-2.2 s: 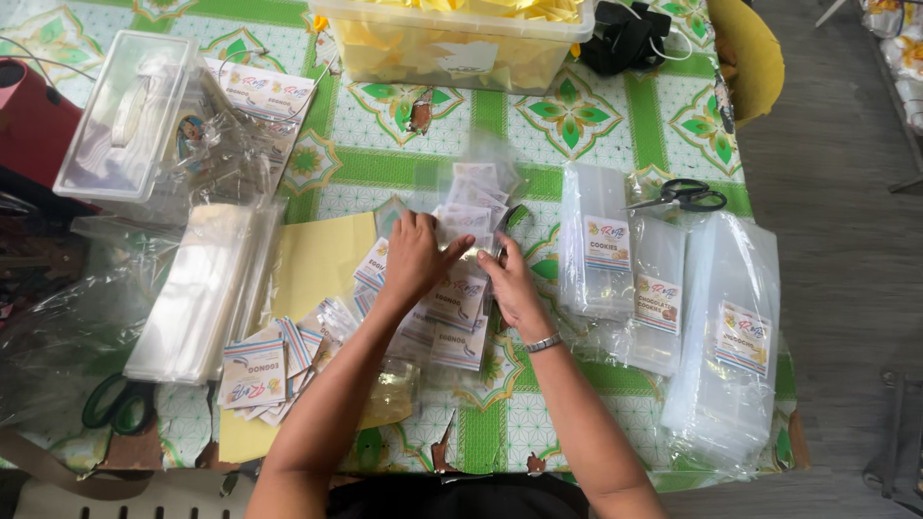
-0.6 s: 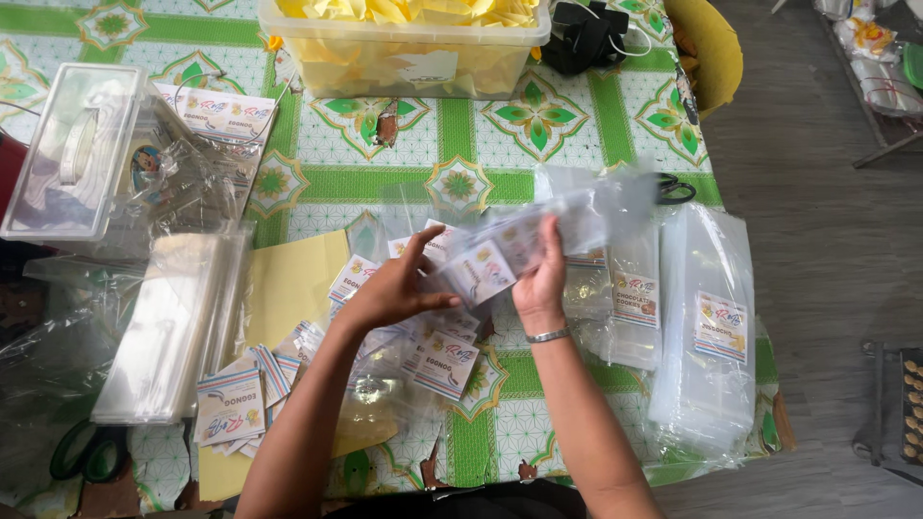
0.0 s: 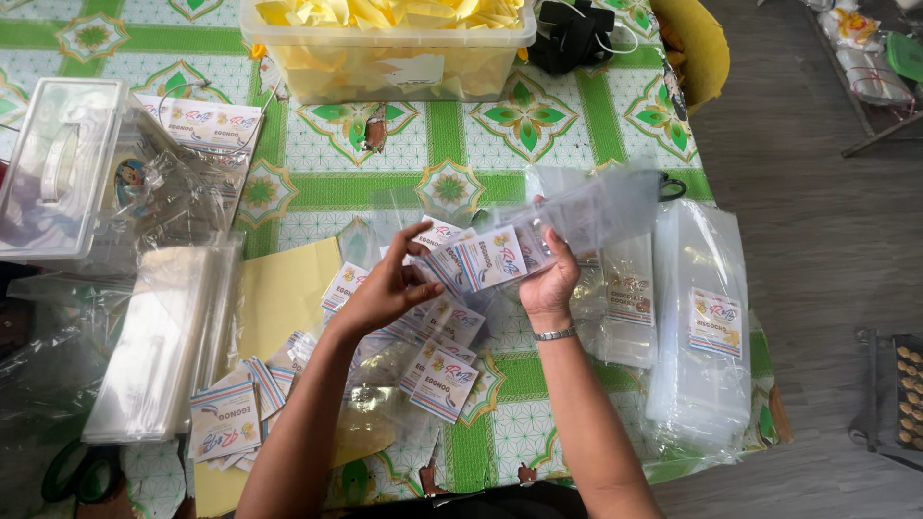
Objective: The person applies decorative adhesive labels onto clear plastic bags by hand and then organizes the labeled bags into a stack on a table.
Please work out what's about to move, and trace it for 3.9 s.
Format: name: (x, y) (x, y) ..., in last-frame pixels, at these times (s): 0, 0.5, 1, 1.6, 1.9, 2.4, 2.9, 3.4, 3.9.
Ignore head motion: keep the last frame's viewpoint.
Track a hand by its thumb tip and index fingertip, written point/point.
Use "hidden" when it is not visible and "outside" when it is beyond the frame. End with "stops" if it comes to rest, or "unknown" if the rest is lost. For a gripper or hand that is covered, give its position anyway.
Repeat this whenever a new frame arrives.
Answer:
first bunch of labeled clear plastic bags: (537, 241) (512, 241) (511, 252) (503, 265) (483, 280) (502, 250) (493, 265) (486, 322) (485, 311)
left hand: (440, 288)/(426, 226) (450, 263)/(439, 255) (455, 270)/(442, 261) (451, 441)/(421, 353) (425, 396)/(398, 339) (481, 323)/(453, 277) (489, 215)/(473, 150) (343, 90)/(276, 14) (517, 279)/(506, 217)
right hand: (554, 233)/(544, 200) (517, 250)/(500, 222) (538, 241)/(503, 218) (538, 238)/(515, 221) (537, 233)/(505, 215) (492, 263)/(472, 229) (484, 280)/(463, 237) (502, 279)/(473, 259) (521, 253)/(504, 241)

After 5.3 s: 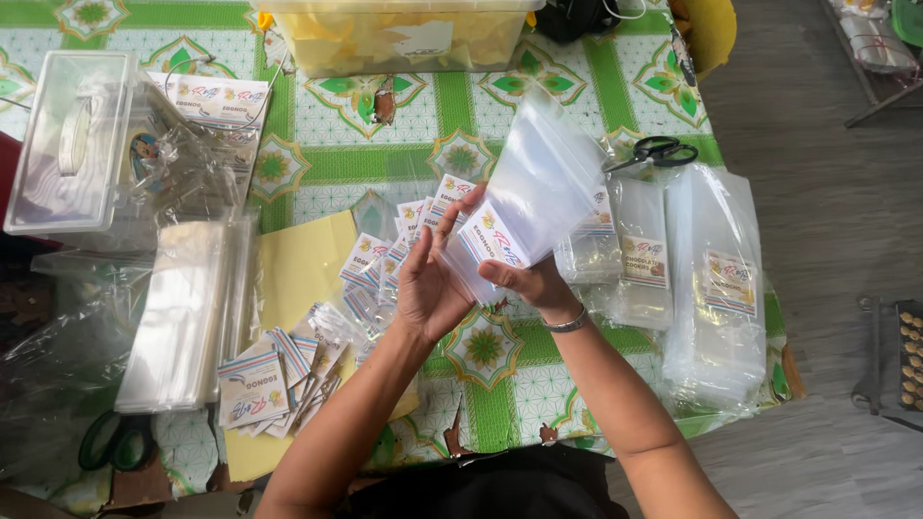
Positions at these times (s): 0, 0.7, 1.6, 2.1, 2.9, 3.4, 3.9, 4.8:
first bunch of labeled clear plastic bags: (522, 202) (529, 203) (521, 157) (521, 195) stops
second bunch of labeled clear plastic bags: (392, 257) (392, 257) (392, 257) (392, 257) (415, 298) (415, 280) (418, 281) (454, 231)
left hand: (420, 227)/(459, 202) (501, 301)/(477, 256) (534, 167)/(501, 147) (555, 208)/(512, 195) (392, 285)/(337, 264) (425, 267)/(367, 241) (407, 256)/(341, 237) (403, 271)/(405, 203)
right hand: (481, 269)/(478, 199) (492, 238)/(488, 200) outside/(380, 513) (509, 411)/(490, 407) (496, 269)/(493, 255) (452, 291)/(447, 277) (462, 294)/(456, 279) (522, 317)/(554, 261)

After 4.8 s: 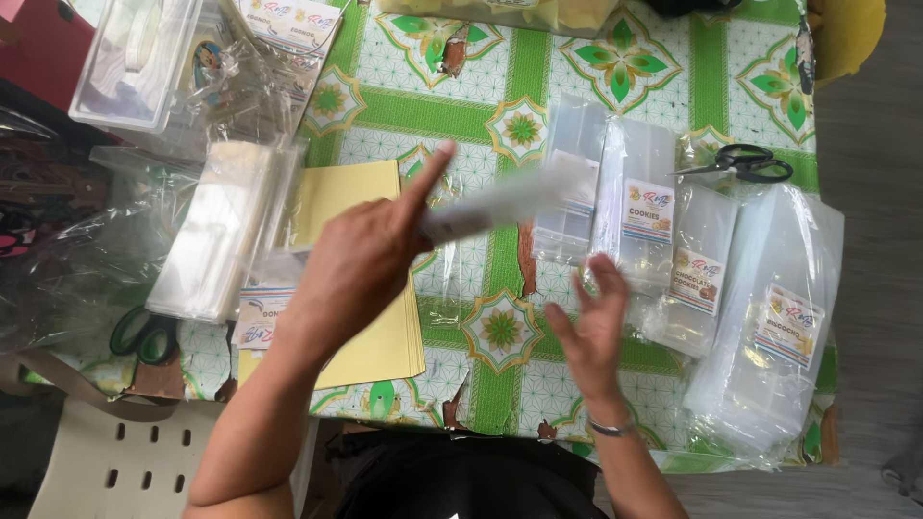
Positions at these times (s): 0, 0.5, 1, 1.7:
second bunch of labeled clear plastic bags: (483, 209) (479, 312) (493, 323) (508, 343)
left hand: (423, 239)/(439, 166) (480, 329)/(529, 280) (451, 349)/(425, 279) (470, 376)/(437, 297)
right hand: (541, 312)/(590, 260) (546, 338)/(593, 292) (544, 344)/(571, 319) (554, 344)/(606, 307)

